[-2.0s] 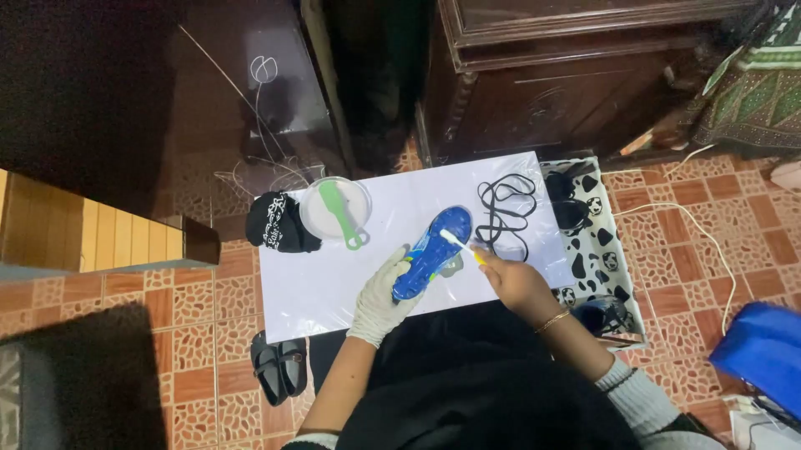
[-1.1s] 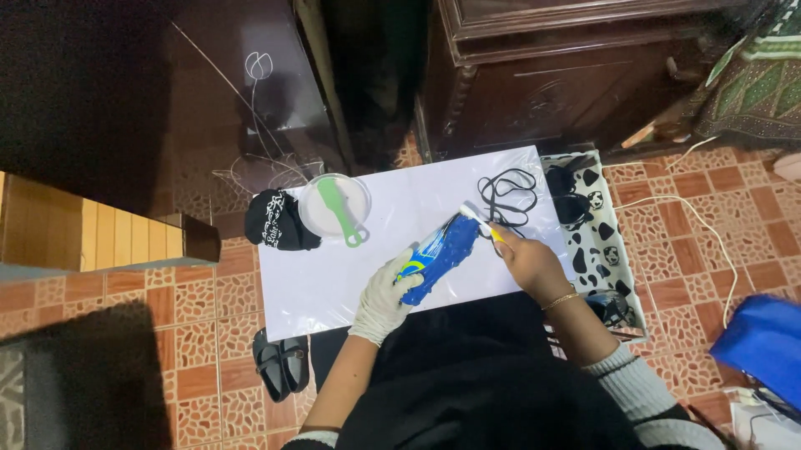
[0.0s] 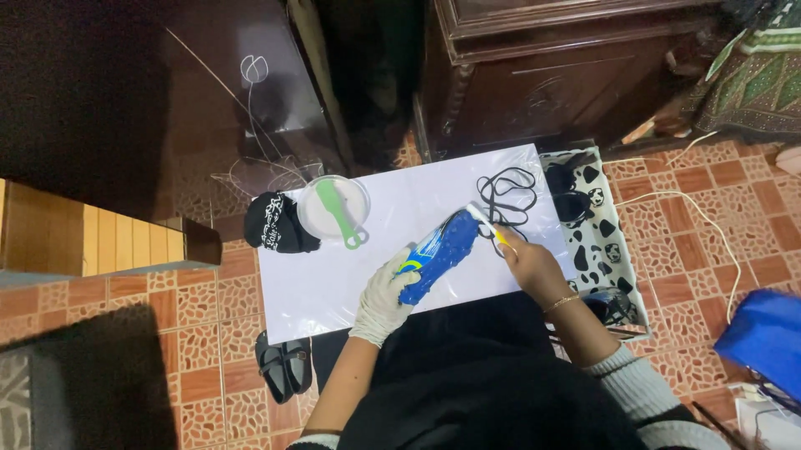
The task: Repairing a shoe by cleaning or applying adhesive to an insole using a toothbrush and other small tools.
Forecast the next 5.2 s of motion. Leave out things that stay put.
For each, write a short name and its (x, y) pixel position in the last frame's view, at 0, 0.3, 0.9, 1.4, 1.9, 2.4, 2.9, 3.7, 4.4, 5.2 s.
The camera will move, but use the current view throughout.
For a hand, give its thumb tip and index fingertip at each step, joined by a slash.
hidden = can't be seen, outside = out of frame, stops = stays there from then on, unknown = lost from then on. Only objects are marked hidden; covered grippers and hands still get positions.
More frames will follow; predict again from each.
blue and black soccer shoe: (439, 255) (439, 254) (427, 243) (420, 240) (424, 241) stops
yellow and white toothbrush: (496, 233) (501, 233) (491, 254) (482, 237) (449, 265) (441, 276) (466, 254) (467, 261) (452, 269) (448, 279)
left hand: (422, 285)/(417, 276) (421, 284)/(416, 274) (415, 282)/(398, 264) (418, 281)/(390, 252) (419, 279)/(396, 255) (415, 280)/(407, 258) (420, 282)/(404, 253) stops
right hand: (500, 245)/(498, 232) (504, 244)/(503, 233) (492, 266)/(491, 254) (483, 250)/(483, 236) (459, 278)/(455, 265) (451, 291)/(447, 274) (471, 268)/(468, 251) (476, 277)/(469, 257) (462, 284)/(455, 268) (461, 291)/(447, 270)

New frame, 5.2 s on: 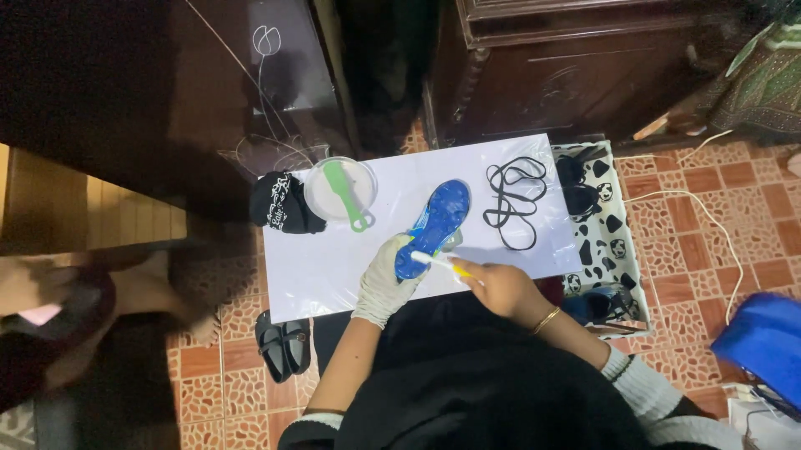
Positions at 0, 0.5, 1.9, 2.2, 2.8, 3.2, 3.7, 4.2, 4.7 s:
yellow and white toothbrush: (452, 267) (449, 276) (437, 270) (430, 268) (445, 259) (468, 233) (467, 249) (466, 241) (463, 250)
left hand: (431, 271)/(408, 238) (429, 272)/(405, 237) (425, 273)/(404, 239) (428, 270)/(402, 236) (422, 271)/(410, 247) (425, 274)/(406, 244) (427, 257)/(409, 233) (432, 257)/(409, 230) (437, 277)/(425, 243)
right hand: (465, 280)/(452, 258) (463, 289)/(449, 267) (452, 280)/(437, 260) (446, 274)/(431, 257) (458, 267)/(449, 251) (477, 245)/(473, 231) (474, 263)/(470, 246) (471, 253)/(469, 239) (468, 259)/(467, 251)

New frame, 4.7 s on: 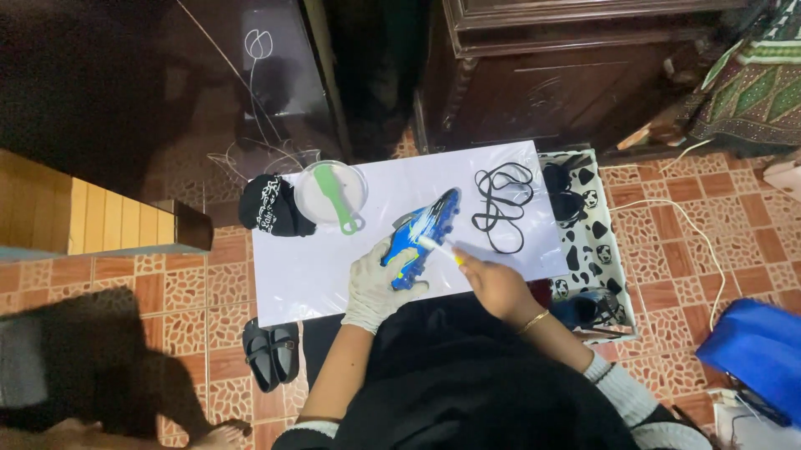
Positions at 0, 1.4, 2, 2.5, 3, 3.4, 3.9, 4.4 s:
yellow and white toothbrush: (454, 256) (439, 254) (447, 249) (428, 278) (446, 251) (434, 261) (457, 235) (452, 247)
left hand: (429, 283)/(417, 249) (408, 273)/(397, 254) (407, 270)/(402, 257) (408, 269)/(400, 257) (408, 272)/(403, 261) stops
right hand: (460, 265)/(459, 257) (455, 271)/(447, 252) (462, 268)/(454, 243) (448, 290)/(435, 273) (465, 268)/(454, 250) (457, 274)/(444, 257) (469, 252)/(460, 233) (466, 265)/(458, 247)

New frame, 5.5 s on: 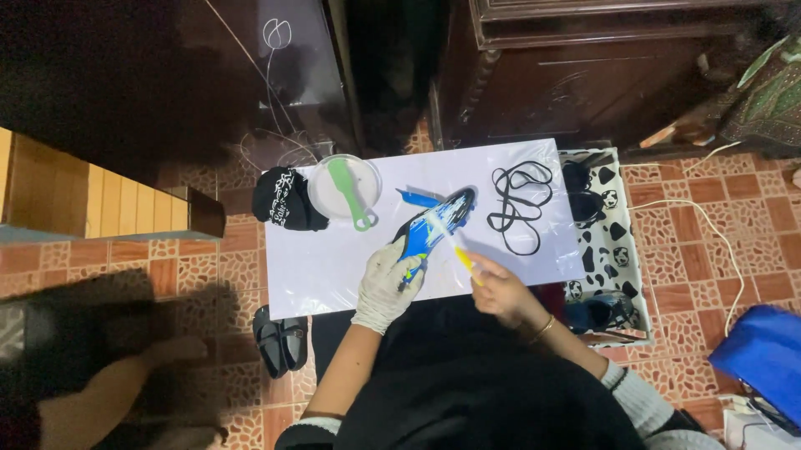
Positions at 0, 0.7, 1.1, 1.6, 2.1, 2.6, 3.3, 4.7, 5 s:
yellow and white toothbrush: (459, 252) (445, 280) (448, 282) (480, 249) (466, 257) (479, 250) (480, 229) (487, 222) (491, 221)
left hand: (421, 267)/(419, 258) (421, 269)/(415, 259) (419, 269)/(415, 259) (419, 271)/(415, 262) (433, 280)/(396, 232) (423, 264)/(411, 245) (415, 272)/(412, 266) (422, 274)/(419, 276) (424, 273)/(421, 276)
right hand: (477, 272)/(466, 252) (465, 294)/(452, 277) (470, 298)/(455, 280) (495, 268)/(488, 246) (484, 275)/(472, 255) (494, 267)/(486, 249) (496, 245)/(481, 228) (495, 237)/(486, 222) (500, 232)/(491, 221)

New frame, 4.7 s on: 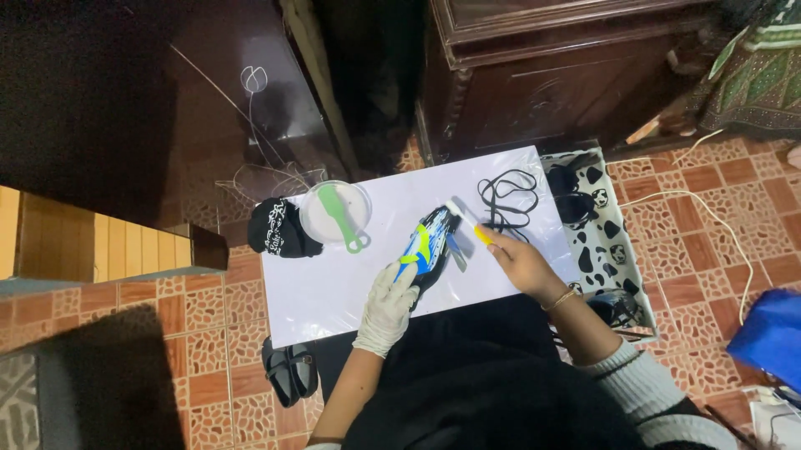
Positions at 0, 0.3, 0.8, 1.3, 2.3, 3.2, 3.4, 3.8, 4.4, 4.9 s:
yellow and white toothbrush: (478, 231) (480, 230) (466, 237) (459, 252) (471, 245) (482, 237) (479, 239) (455, 268) (462, 265) (463, 269)
left hand: (419, 286)/(417, 289) (421, 286)/(418, 289) (423, 286)/(421, 289) (424, 284)/(421, 290) (421, 284)/(422, 281) (413, 287)/(412, 270) (418, 287)/(401, 262) (407, 265)/(408, 252) (418, 275)/(404, 234) (418, 276)/(404, 235)
right hand: (486, 245)/(478, 231) (490, 240)/(481, 229) (482, 249)/(469, 238) (477, 260)/(462, 250) (490, 257)/(474, 243) (502, 255)/(485, 232) (492, 260)/(481, 234) (480, 285)/(460, 262) (498, 282)/(468, 255) (499, 287)/(470, 259)

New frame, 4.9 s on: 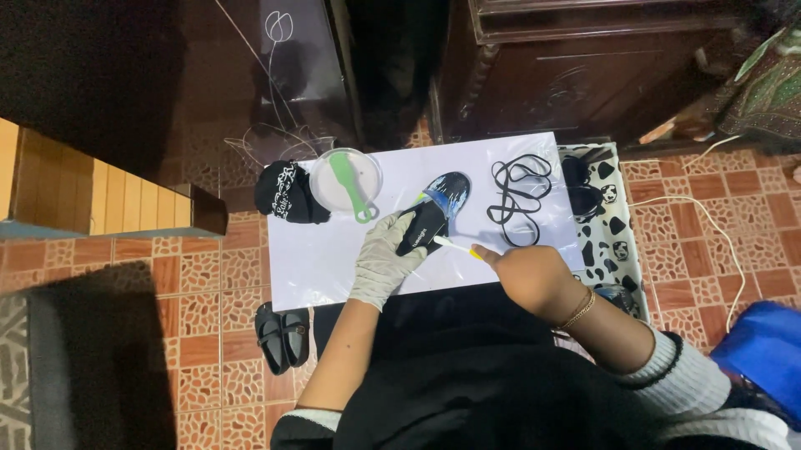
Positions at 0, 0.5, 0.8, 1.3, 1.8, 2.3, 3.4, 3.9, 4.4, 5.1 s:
blue and black soccer shoe: (429, 219) (430, 221) (424, 226) (425, 230) (425, 230) (429, 225) (428, 227) (423, 234) (422, 247) (419, 258)
yellow and white toothbrush: (471, 250) (504, 232) (499, 248) (493, 245) (469, 170) (463, 161) (461, 166) (464, 174) (459, 186) (479, 255)
left hand: (424, 254)/(413, 212) (443, 210)/(449, 160) (453, 177)/(446, 172) (454, 182)/(444, 178) (449, 188)/(446, 183) (445, 219)/(451, 190) (448, 224)/(447, 191) (451, 214)/(453, 210) (453, 211)/(454, 204) (458, 235)/(455, 217)
right hand: (506, 270)/(479, 241) (522, 252)/(503, 224) (522, 265)/(501, 241) (513, 264)/(493, 242) (454, 197)/(468, 187) (461, 183)/(460, 187) (459, 188)/(457, 188) (460, 193)/(459, 194) (455, 206)/(454, 205) (495, 268)/(504, 271)

